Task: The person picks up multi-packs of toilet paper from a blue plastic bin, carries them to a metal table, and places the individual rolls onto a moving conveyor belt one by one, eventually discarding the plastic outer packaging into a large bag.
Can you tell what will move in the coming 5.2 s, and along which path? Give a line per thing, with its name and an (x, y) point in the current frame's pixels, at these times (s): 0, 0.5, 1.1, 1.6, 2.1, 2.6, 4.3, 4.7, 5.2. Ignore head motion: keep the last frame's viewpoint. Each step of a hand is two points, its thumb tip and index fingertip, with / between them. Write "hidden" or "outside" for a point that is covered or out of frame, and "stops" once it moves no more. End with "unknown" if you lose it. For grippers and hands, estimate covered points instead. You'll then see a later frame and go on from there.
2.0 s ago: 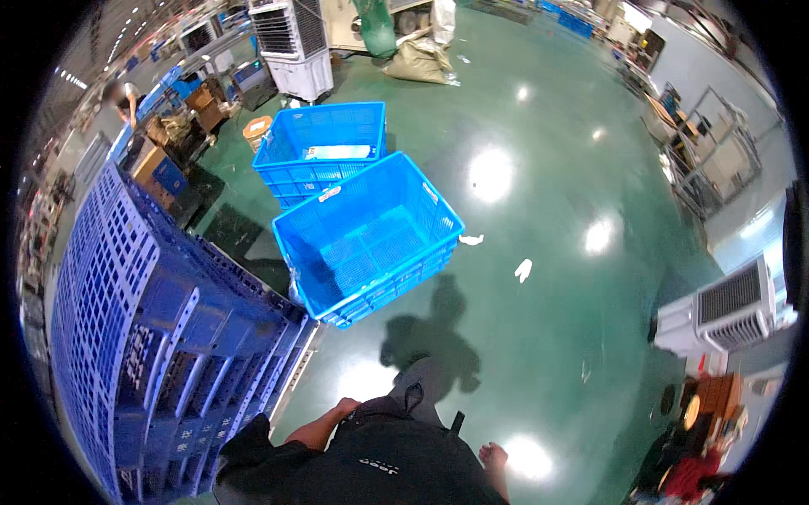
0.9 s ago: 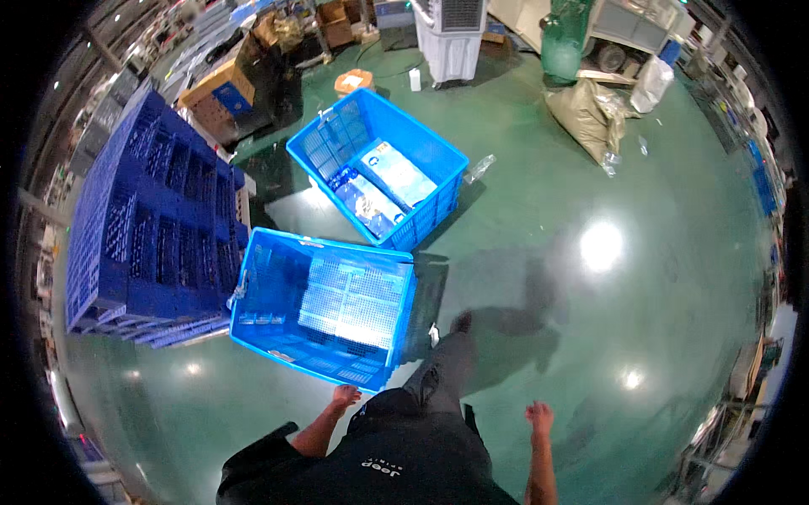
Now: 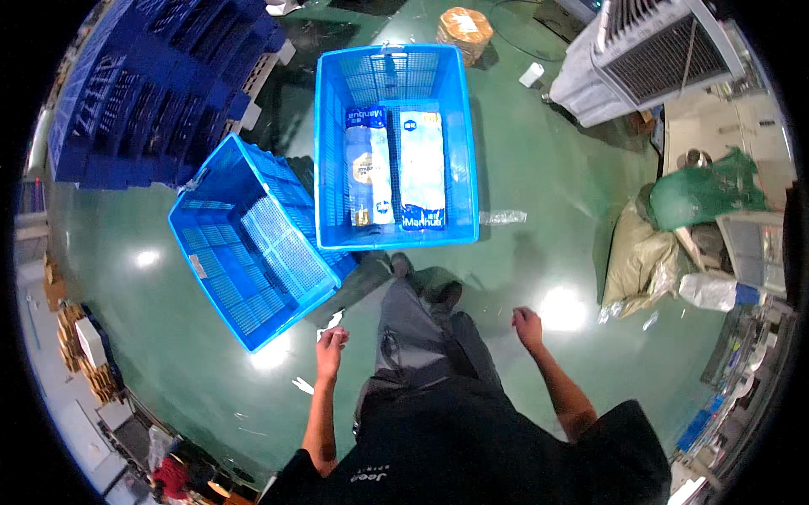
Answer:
blue toilet paper multi-pack: (368, 167) (368, 167) (368, 167) (366, 164) (368, 167) (369, 161) (401, 182) (519, 180) (656, 260)
blue toilet paper multi-pack: (421, 169) (421, 169) (434, 177) (434, 186) (439, 184) (443, 176) (506, 212) (609, 283) (615, 348)
left hand: (338, 329)/(344, 330) (390, 241)/(392, 240) (375, 250)/(384, 251) (371, 252)/(374, 252) (372, 243)/(374, 237) (366, 232)/(371, 225) (388, 173)/(393, 208) (589, 198)/(571, 200) (677, 251)/(669, 255)
right hand: (514, 312)/(513, 313) (465, 182)/(466, 180) (421, 110)/(423, 103) (416, 115)/(418, 118) (414, 112)/(421, 113) (415, 109)/(419, 113) (577, 224)/(568, 225) (669, 325)/(654, 330) (636, 363)/(630, 366)

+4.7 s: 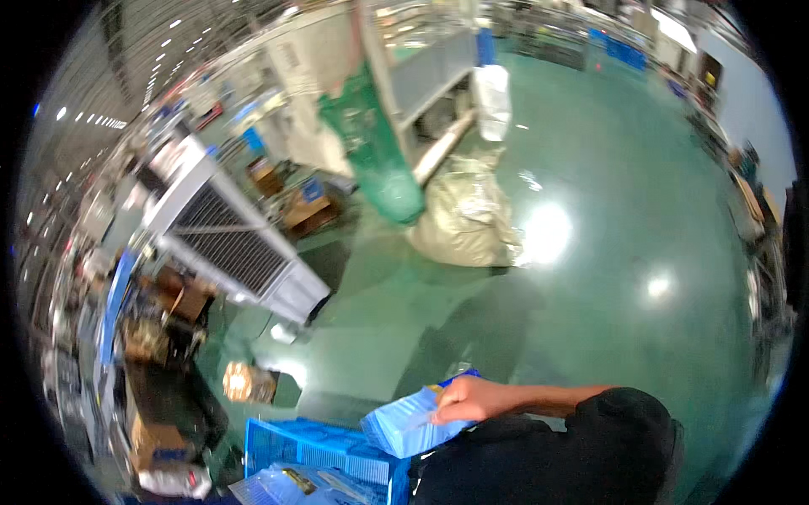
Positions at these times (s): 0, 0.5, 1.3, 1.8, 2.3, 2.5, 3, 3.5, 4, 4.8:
blue toilet paper multi-pack: (303, 487) (422, 327) (515, 192) (540, 152) (540, 134) (539, 125) (533, 105) (533, 88) (537, 74) (515, 48)
blue toilet paper multi-pack: (417, 419) (560, 303) (616, 290) (631, 215) (623, 147) (618, 133) (600, 115) (590, 89) (588, 73) (562, 12)
left hand: outside (409, 310)/(408, 329) (527, 133)/(523, 140) (545, 108)/(543, 115) (543, 95)/(541, 100) (541, 89)/(539, 93) (535, 76)/(534, 78) (533, 64)/(533, 66) (534, 55)/(535, 57) (514, 27)/(516, 28)
right hand: (435, 420)/(450, 419) (563, 318)/(565, 327) (638, 286)/(638, 291) (646, 212)/(641, 217) (634, 144)/(632, 147) (631, 130)/(628, 131) (611, 113)/(610, 114) (599, 86)/(598, 88) (596, 68)/(597, 71) (572, 6)/(570, 7)

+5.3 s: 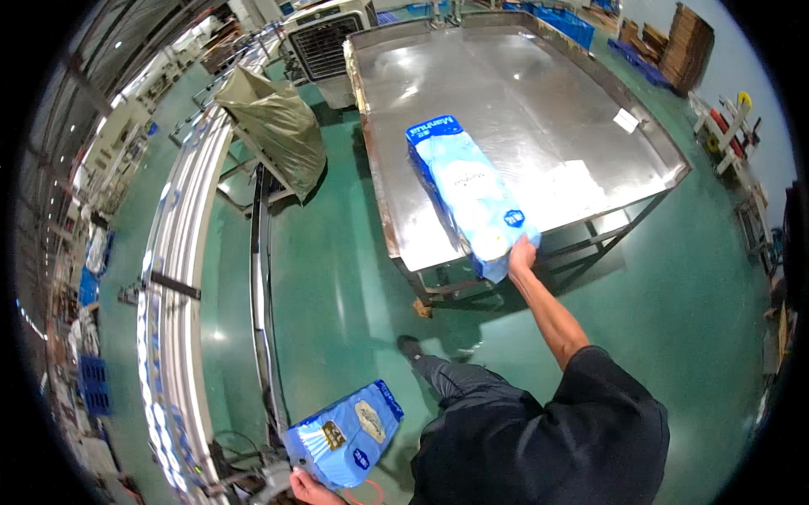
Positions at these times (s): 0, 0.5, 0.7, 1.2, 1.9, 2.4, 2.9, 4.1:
blue toilet paper multi-pack: (345, 433) (239, 278) (228, 193) (311, 19) (404, 62) (414, 103) (419, 61) (416, 101)
blue toilet paper multi-pack: (470, 193) (428, 142) (434, 135) (417, 119) (440, 147) (440, 147) (440, 147) hidden
left hand: (298, 463)/(312, 471) (174, 265)/(176, 276) (161, 170)/(164, 174) (286, 29)/(290, 27) (383, 80)/(390, 77) (434, 65)/(434, 81) (420, 34)/(430, 45) (431, 72)/(426, 78)
right hand: (534, 228)/(524, 240) (457, 184)/(451, 199) (453, 180)/(448, 189) (435, 144)/(440, 148) (440, 155)/(435, 161) (429, 160)/(427, 162) (463, 111)/(463, 110) (423, 84)/(428, 89)

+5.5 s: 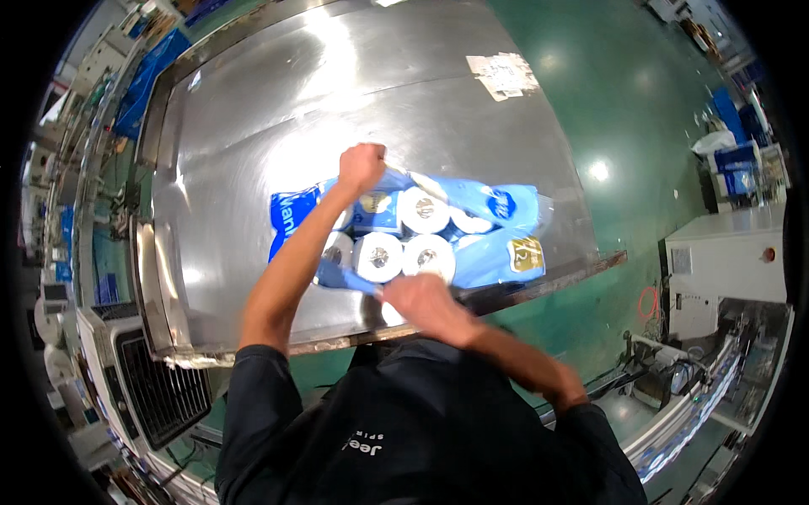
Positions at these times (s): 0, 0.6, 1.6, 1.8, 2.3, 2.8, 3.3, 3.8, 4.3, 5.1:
blue toilet paper multi-pack: (407, 236) (431, 246) stops
pair of blue-wrapped toilet rolls: (426, 235) (426, 235) (453, 244) (455, 245) (481, 235) (529, 332) (547, 421) outside outside hidden
pair of blue-wrapped toilet rolls: (378, 235) (378, 235) (356, 248) (358, 247) (373, 235) (361, 199) (543, 238) (572, 463) outside hidden
left hand: (376, 166)/(378, 165) (408, 188)/(414, 187) (386, 257)/(381, 237) (385, 261)/(381, 239) (396, 257)/(391, 239) (366, 206)/(366, 192) (468, 209)/(459, 169) (586, 445)/(596, 445) outside (532, 494)/(538, 495)
right hand: (393, 295)/(401, 295) (418, 298)/(430, 299) (454, 254)/(451, 245) (453, 261)/(453, 245) (480, 263)/(482, 239) (516, 356)/(535, 339) (530, 434)/(541, 432) outside outside outside

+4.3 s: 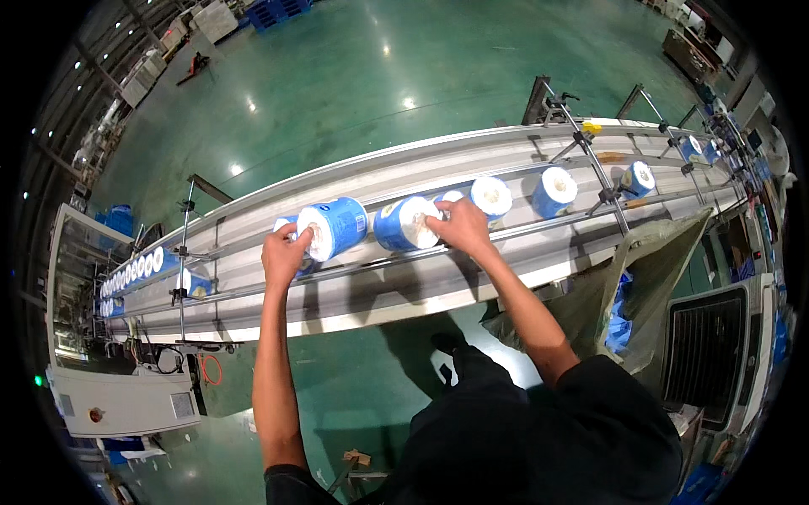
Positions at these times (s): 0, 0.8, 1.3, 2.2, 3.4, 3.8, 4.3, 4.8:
left hand: (312, 232)/(300, 230) (317, 338)/(306, 329) outside outside outside outside outside outside
right hand: (429, 218)/(439, 205) (364, 316)/(357, 304) (473, 502)/(466, 499) outside outside outside outside outside

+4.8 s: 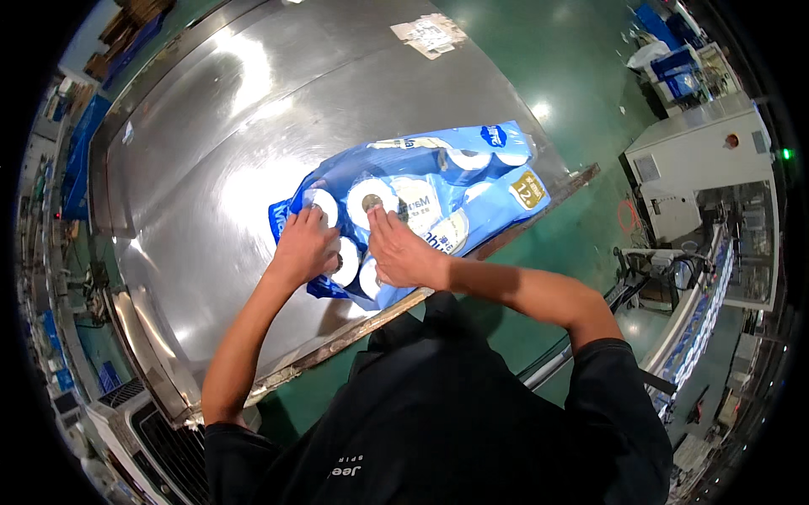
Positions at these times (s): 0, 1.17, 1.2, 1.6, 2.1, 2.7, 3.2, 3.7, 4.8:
pair of blue-wrapped toilet rolls: (377, 240) (385, 213) (381, 215) (595, 284) (566, 482) outside outside (563, 502) hidden
pair of blue-wrapped toilet rolls: (329, 235) (327, 219) (320, 224) (471, 320) (591, 388) outside (559, 493) (610, 467) hidden
left hand: (331, 259)/(333, 236) (307, 245)/(315, 227) (310, 248)/(316, 230) (350, 190)/(348, 157) (601, 386)/(613, 385) (574, 500)/(577, 495) (561, 491)/(567, 485) (560, 428)/(565, 427) (431, 169)/(415, 157)
right hand: (381, 260)/(382, 229) (343, 223)/(345, 217) (348, 225)/(351, 219) (525, 265)/(544, 241) (545, 478)/(549, 480) outside outside (556, 443)/(556, 442) (508, 184)/(509, 175)

